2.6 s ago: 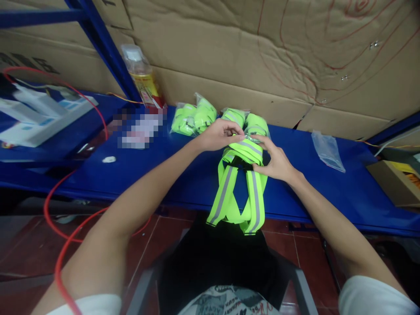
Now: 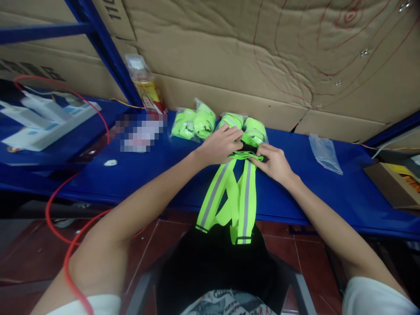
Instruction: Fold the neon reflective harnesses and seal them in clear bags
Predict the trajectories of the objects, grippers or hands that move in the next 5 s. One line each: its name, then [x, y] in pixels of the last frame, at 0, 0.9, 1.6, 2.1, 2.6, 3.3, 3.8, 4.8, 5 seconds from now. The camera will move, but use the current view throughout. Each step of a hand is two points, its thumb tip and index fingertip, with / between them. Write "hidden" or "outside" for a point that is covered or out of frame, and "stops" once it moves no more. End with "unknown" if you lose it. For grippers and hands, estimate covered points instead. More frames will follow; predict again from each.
left hand: [234, 153]/[235, 151] [248, 163]/[244, 156] [245, 160]/[247, 151] [243, 156]/[240, 150] [241, 154]/[242, 133] [242, 150]/[244, 141] [234, 156]/[239, 154] [232, 161]/[232, 146] [230, 159]/[230, 149]
right hand: [250, 158]/[259, 161] [249, 161]/[250, 157] [251, 160]/[250, 157] [249, 159]/[255, 158] [251, 158]/[252, 142] [253, 153]/[257, 144] [252, 162]/[250, 157] [248, 166]/[255, 157] [249, 164]/[256, 158]

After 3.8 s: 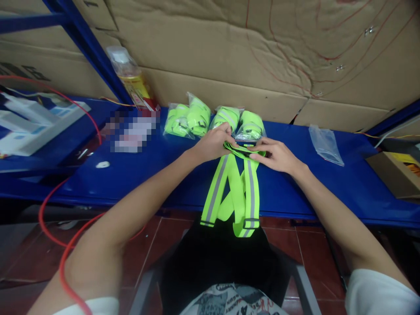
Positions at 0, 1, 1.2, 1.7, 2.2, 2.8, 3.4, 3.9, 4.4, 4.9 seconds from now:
neon reflective harness: [238, 177] [235, 176] [237, 178] [233, 175] [233, 171] [232, 168] [237, 163] [244, 160] [239, 156] [240, 159]
left hand: [231, 151]/[237, 148] [229, 157]/[229, 140] [227, 155]/[227, 144] [231, 161]/[224, 149] [228, 153]/[231, 140] [223, 152]/[223, 145] [229, 156]/[228, 148] [229, 159]/[227, 148] [228, 163]/[226, 150] [228, 168]/[227, 150]
right hand: [250, 157]/[247, 151] [246, 161]/[253, 151] [246, 159]/[254, 152] [244, 161]/[248, 146] [246, 157]/[245, 142] [247, 159]/[249, 160] [242, 164]/[243, 144] [247, 164]/[247, 151] [245, 165]/[247, 144] [247, 169]/[247, 157]

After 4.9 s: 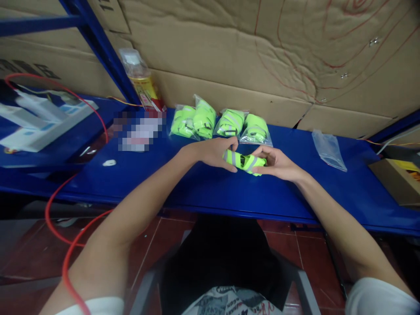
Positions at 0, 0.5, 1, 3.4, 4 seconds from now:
neon reflective harness: [245, 162] [245, 156] [252, 138] hidden [241, 156]
clear plastic bag: [329, 151] [329, 151] [329, 151] [250, 138] [260, 132]
left hand: [233, 171]/[232, 152] [232, 166]/[239, 140] [250, 133]/[250, 122] unknown
right hand: [252, 173]/[252, 160] [247, 175]/[246, 148] [248, 161]/[262, 134] [251, 160]/[250, 149] [263, 143]/[262, 145]

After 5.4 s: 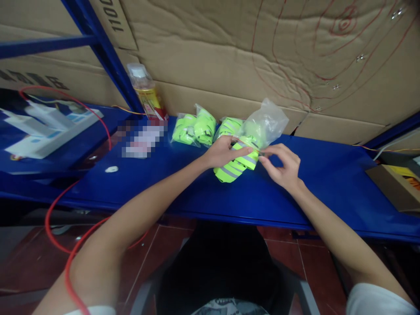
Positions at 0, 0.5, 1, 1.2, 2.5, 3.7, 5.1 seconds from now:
neon reflective harness: [237, 160] [238, 159] [240, 159] [239, 157] [242, 157] [252, 153] [255, 144]
clear plastic bag: [264, 125] [254, 112] [249, 107] [243, 109] [273, 122] [261, 132] [254, 139]
right hand: [262, 156]/[261, 155] [254, 153]/[253, 151] [252, 154]/[252, 143] [252, 158]/[253, 141] [245, 164]/[253, 137] [249, 168]/[254, 147] [255, 160]/[260, 141]

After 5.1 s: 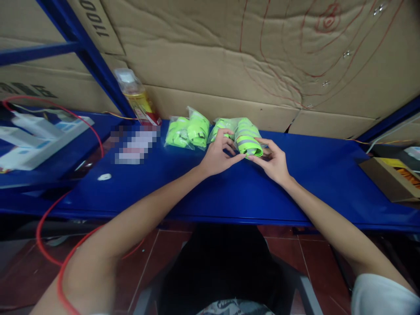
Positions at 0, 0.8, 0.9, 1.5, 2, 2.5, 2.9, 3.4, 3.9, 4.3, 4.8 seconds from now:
neon reflective harness: [248, 144] [250, 148] [248, 147] [241, 149] stops
clear plastic bag: [247, 140] [248, 144] [247, 143] [241, 143] [243, 145] stops
left hand: [246, 158]/[239, 139] [247, 166]/[250, 135] [246, 162]/[248, 136] [245, 162]/[238, 141] [244, 160]/[244, 149] [240, 155]/[240, 156] [243, 160]/[240, 161] [247, 171]/[243, 161] [246, 164]/[239, 158] [244, 160]/[248, 153] [248, 167]/[250, 154]
right hand: [248, 161]/[253, 141] [247, 159]/[251, 136] [248, 158]/[250, 136] [249, 161]/[242, 145] [256, 158]/[247, 149] [250, 164]/[253, 166] [251, 161]/[253, 165] [252, 163]/[253, 166] [249, 160]/[254, 163] [248, 157]/[252, 142] [250, 154]/[251, 139]

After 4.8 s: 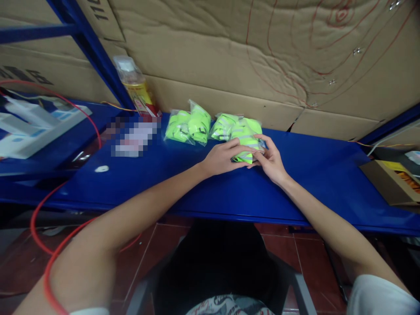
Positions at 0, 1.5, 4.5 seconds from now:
neon reflective harness: [244, 147] [251, 149] [245, 164]
clear plastic bag: [244, 144] [250, 151] [245, 166]
left hand: [249, 164]/[252, 151] [245, 157]/[248, 140] unknown
right hand: [252, 151]/[253, 136] [256, 150]/[256, 140] [247, 158]/[244, 156]

